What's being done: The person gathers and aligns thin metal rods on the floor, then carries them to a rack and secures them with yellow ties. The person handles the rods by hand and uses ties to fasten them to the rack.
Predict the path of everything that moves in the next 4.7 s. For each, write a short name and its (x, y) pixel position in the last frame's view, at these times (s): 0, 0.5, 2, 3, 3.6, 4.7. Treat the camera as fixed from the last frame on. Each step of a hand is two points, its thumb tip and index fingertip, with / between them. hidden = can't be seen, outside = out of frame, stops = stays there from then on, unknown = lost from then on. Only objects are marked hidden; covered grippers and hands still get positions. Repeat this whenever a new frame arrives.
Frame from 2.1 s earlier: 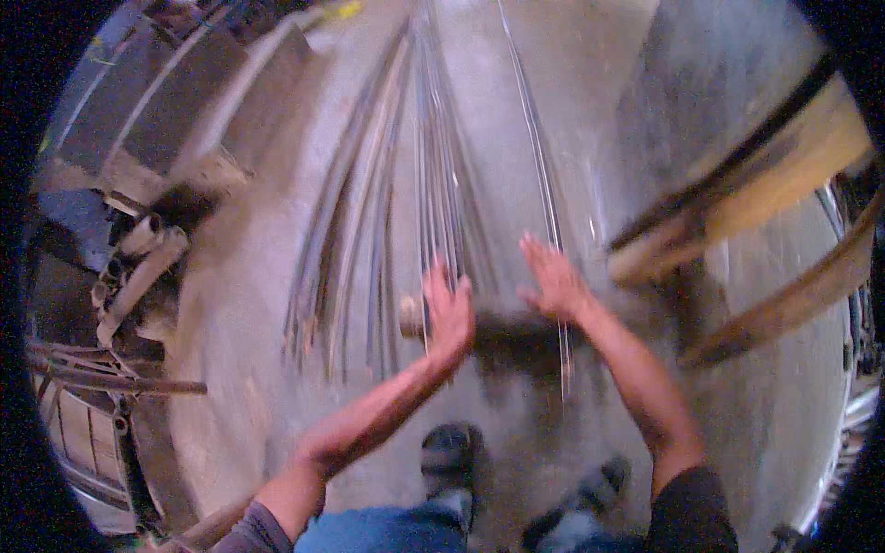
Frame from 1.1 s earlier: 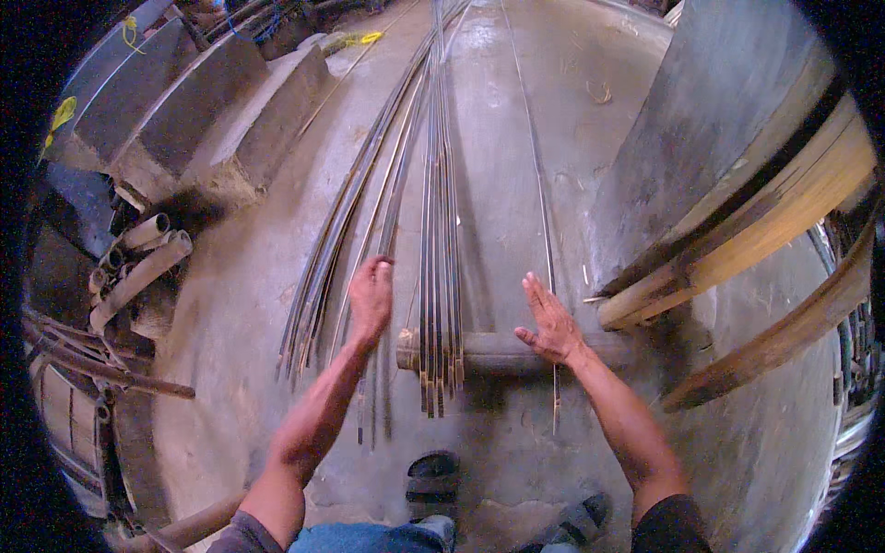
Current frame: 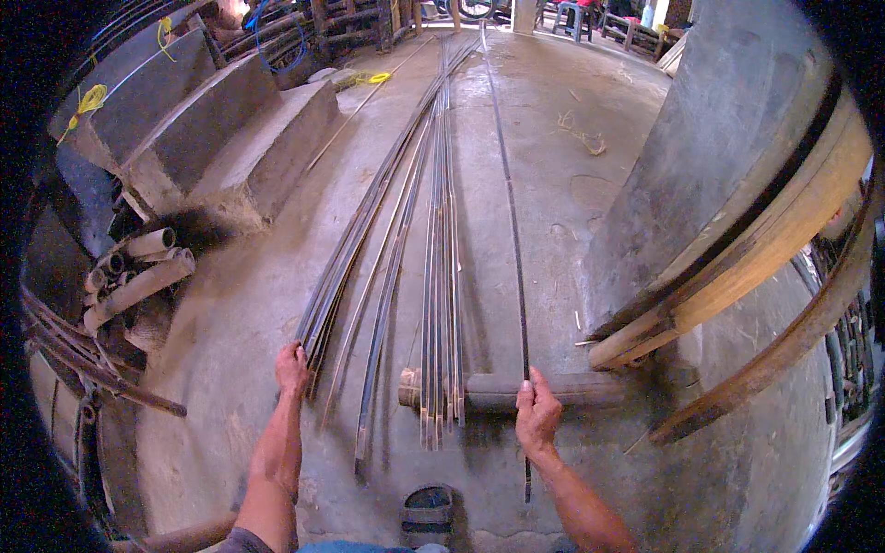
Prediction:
bundle of thin long strips: (401, 207) (397, 217) (421, 131) stops
thin dark strip: (516, 242) (467, 238) hidden hidden hidden hidden
short thick bamboo tube: (505, 391) (505, 391) (711, 464) (576, 155) (626, 218) hidden
left hand: (294, 351)/(292, 345) (294, 352)/(293, 345) (284, 532)/(283, 537) outside outside/(222, 10) outside/(401, 10)
right hand: (523, 382)/(529, 367) (484, 337)/(488, 327) (737, 542)/(718, 503) (569, 148)/(594, 175) (613, 222)/(628, 228) (485, 51)/(493, 60)

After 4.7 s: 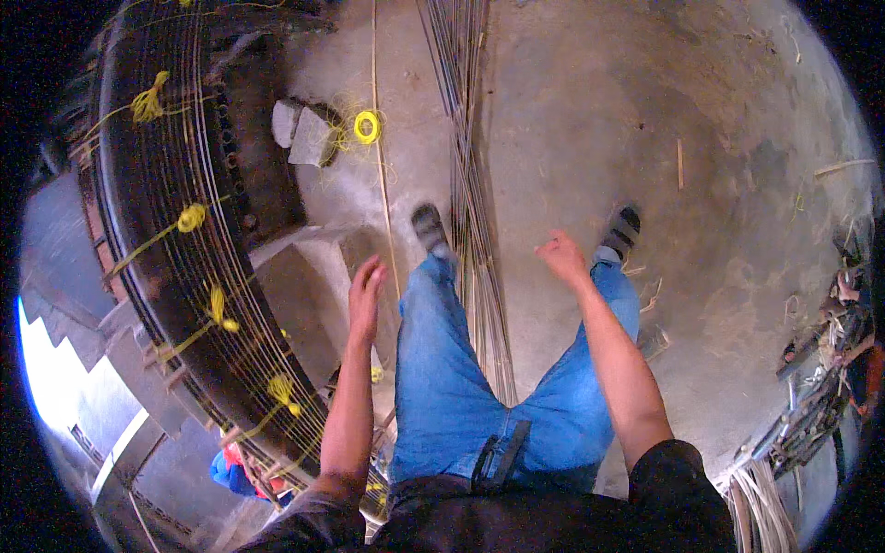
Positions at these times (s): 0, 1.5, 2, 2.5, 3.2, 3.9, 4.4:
bundle of thin long strips: (470, 207) (500, 186) (557, 206) (578, 168) (589, 134) stops
left hand: (378, 271)/(377, 259) (485, 179)/(474, 167) (564, 218)/(546, 201) (602, 155)/(592, 141) (533, 161)/(519, 147) (421, 310)/(420, 301) (459, 409)/(454, 386)
right hand: (538, 251)/(552, 236) (462, 214)/(473, 213) (526, 258)/(538, 257) (569, 184)/(575, 176) (590, 194)/(597, 195) (555, 227)/(560, 220) unknown

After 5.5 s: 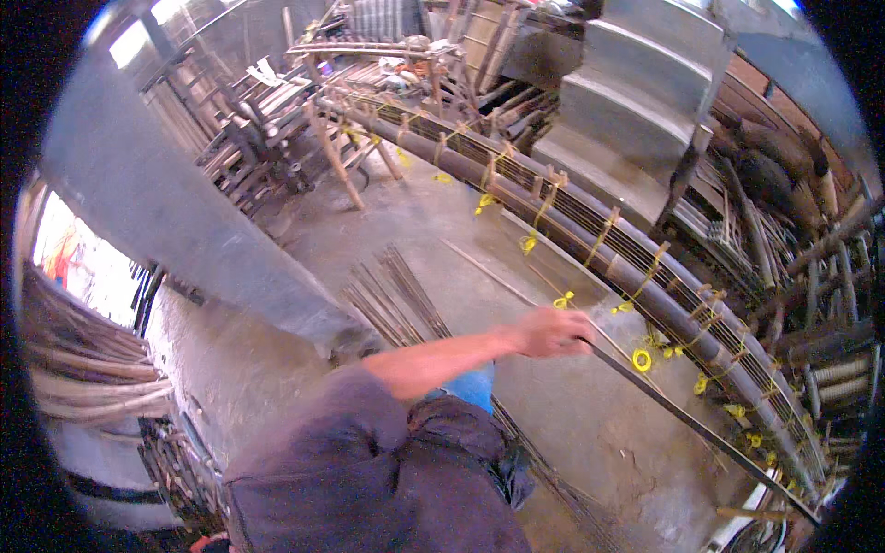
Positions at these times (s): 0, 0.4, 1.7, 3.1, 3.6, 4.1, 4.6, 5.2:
thin long strip: (664, 404) (692, 333) (554, 190) (712, 389) (712, 389) (712, 389) (821, 430) (838, 426)
left hand: (586, 353)/(588, 343) (416, 214)/(411, 209) (430, 126)/(430, 124) unknown
right hand: (749, 483)/(752, 477) (827, 419)/(828, 412) (715, 324)/(721, 317) unknown

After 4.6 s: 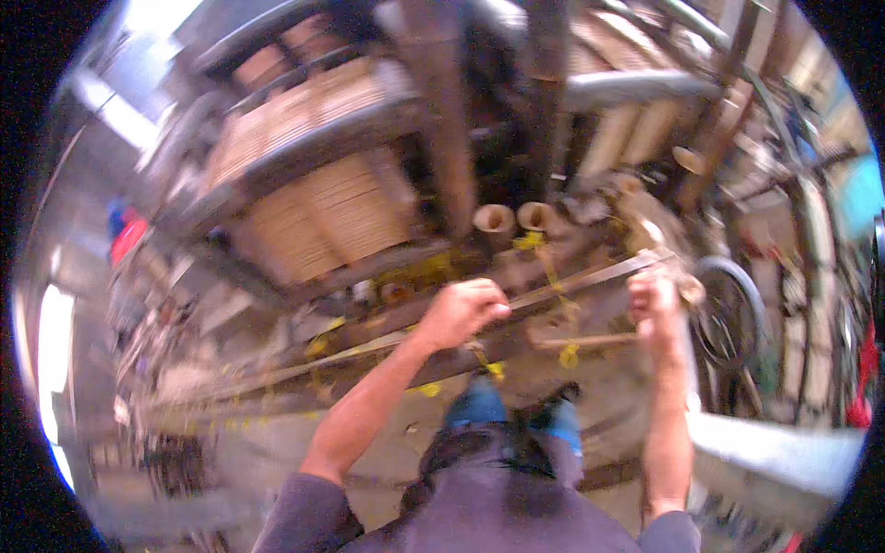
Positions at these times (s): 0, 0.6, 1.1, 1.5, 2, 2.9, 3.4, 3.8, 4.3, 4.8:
thin long strip: (373, 346) (287, 374) (400, 335) (381, 348) (408, 345) (410, 347) (408, 345) (402, 350) (487, 329) (485, 322)
yellow cord: hidden hidden hidden hidden (643, 254) (643, 254) (643, 254) (643, 254) (643, 254) (638, 237)
yellow cord: (556, 288) (556, 288) (556, 288) (556, 288) (556, 288) (573, 301) (566, 280) (569, 320) (556, 303) (571, 289)
left hand: (514, 308)/(506, 305) (608, 400)/(607, 309) (519, 298)/(505, 322) (503, 300)/(495, 310) (544, 302)/(542, 296) (567, 303)/(564, 302) (565, 302)/(560, 297) (565, 294)/(564, 291) (552, 227)/(544, 241) (637, 274)/(634, 265)
right hand: (649, 277)/(641, 266) (693, 202)/(694, 211) (631, 231)/(633, 263) (637, 231)/(631, 241) (573, 375)/(578, 351) (579, 369)/(576, 368) (514, 233)/(521, 221) (555, 390)/(549, 387) (639, 382)/(644, 372) (660, 255)/(658, 252)

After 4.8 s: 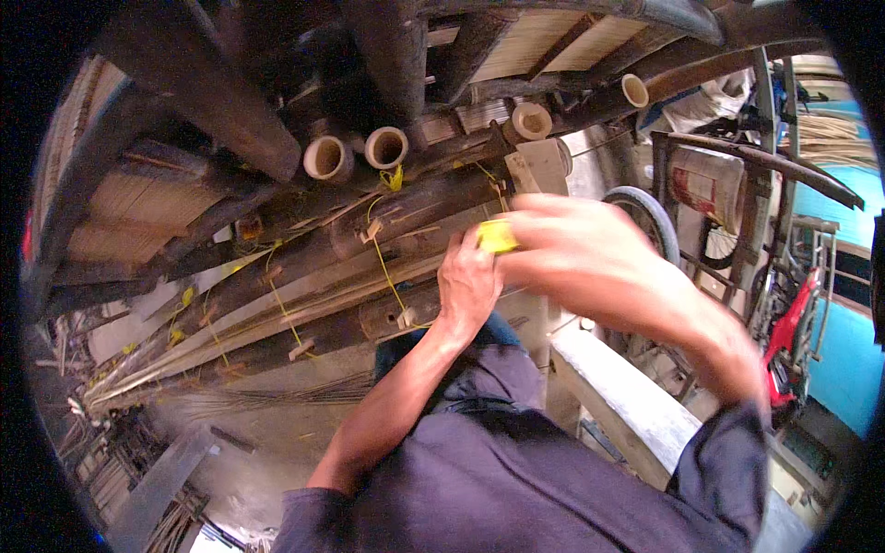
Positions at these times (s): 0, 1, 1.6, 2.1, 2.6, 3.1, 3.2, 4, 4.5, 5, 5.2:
thin long strip: (304, 307) (240, 326) (240, 326) (218, 338) (216, 339) (216, 339) (216, 339) (185, 355) (193, 350) (157, 369) (160, 369)
yellow cord: (498, 232) (497, 235) (522, 235) (522, 235) (522, 235) (522, 235) hidden hidden hidden hidden hidden
yellow cord: (283, 307) hidden (284, 309) (261, 300) (300, 322) (286, 313) (286, 313) (286, 313) (286, 313) hidden hidden
yellow cord: (214, 335) (214, 335) (214, 335) (214, 335) (214, 335) (216, 340) (238, 327) (229, 356) (245, 326) (199, 347) (199, 347)
yellow cord: hidden hidden hidden (182, 348) (182, 348) (182, 348) (182, 348) (182, 348) (190, 350) (197, 351) (146, 381)
left hand: (502, 252)/(499, 239) (485, 87)/(485, 111) (253, 250)/(258, 242) (304, 309)/(299, 301) (285, 292)/(294, 291) (213, 245)/(220, 239) (201, 269)/(209, 263) (235, 344)/(234, 337) (219, 237)/(230, 247) (185, 365)/(185, 354) (197, 361)/(192, 352)
right hand: (524, 279)/(522, 270) (486, 349)/(494, 344) (348, 376)/(350, 360) (216, 257)/(223, 246) (303, 383)/(311, 379) (285, 410)/(281, 380) (280, 386)/(283, 373) (229, 402)/(240, 402) (245, 387)/(239, 376) (231, 402)/(236, 400) (168, 399)/(171, 395)

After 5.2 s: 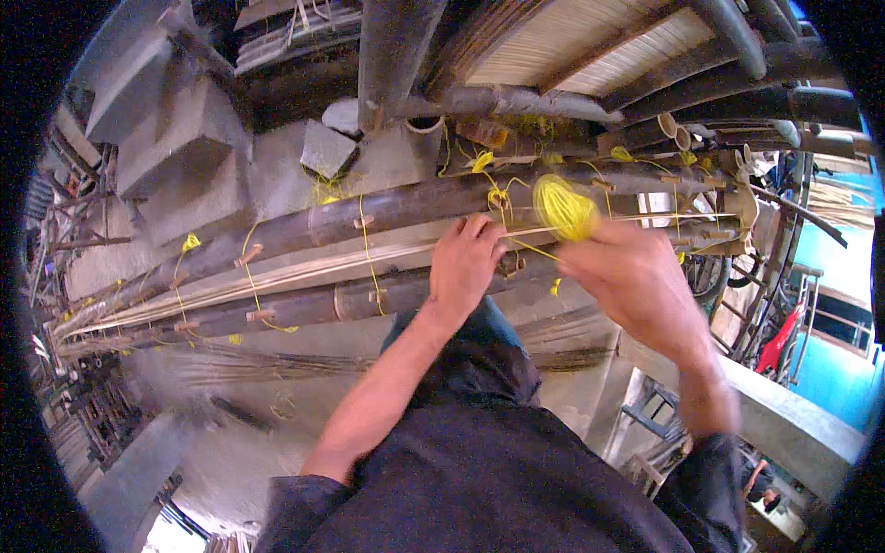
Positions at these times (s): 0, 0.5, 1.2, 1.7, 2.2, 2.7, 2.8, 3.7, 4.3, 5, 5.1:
thin long strip: (359, 257) (382, 257) (366, 249) (300, 265) (303, 262) (337, 259) (337, 259) (237, 275) (257, 276) (205, 286) (209, 285)
yellow cord: (532, 235) (515, 246) (514, 231) (514, 231) (514, 231) (514, 231) (514, 231) (514, 231) (514, 231) hidden hidden
yellow cord: (369, 256) (369, 256) (380, 245) (369, 268) (365, 227) (368, 257) stops
yellow cord: (252, 283) (252, 283) (252, 283) (252, 283) (252, 283) (252, 283) (252, 283) (281, 260) (269, 271) (227, 283) (227, 283)
left hand: (506, 249)/(504, 235) (508, 243)/(506, 239) (463, 110)/(452, 112) (387, 271)/(388, 251) (391, 249)/(383, 243) (389, 143)/(385, 168) (393, 144)/(387, 167) (279, 282)/(280, 271) (282, 174)/(286, 191) (198, 299)/(200, 289) (202, 297)/(202, 287)
right hand: (554, 281)/(554, 276) (498, 234)/(484, 217) (474, 285)/(478, 291) (405, 338)/(400, 340) (353, 156)/(357, 155) (365, 354)/(352, 342) (367, 355)/(351, 341) (251, 198)/(267, 185) (278, 350)/(275, 344) (251, 356)/(258, 344) (243, 334)/(249, 330)

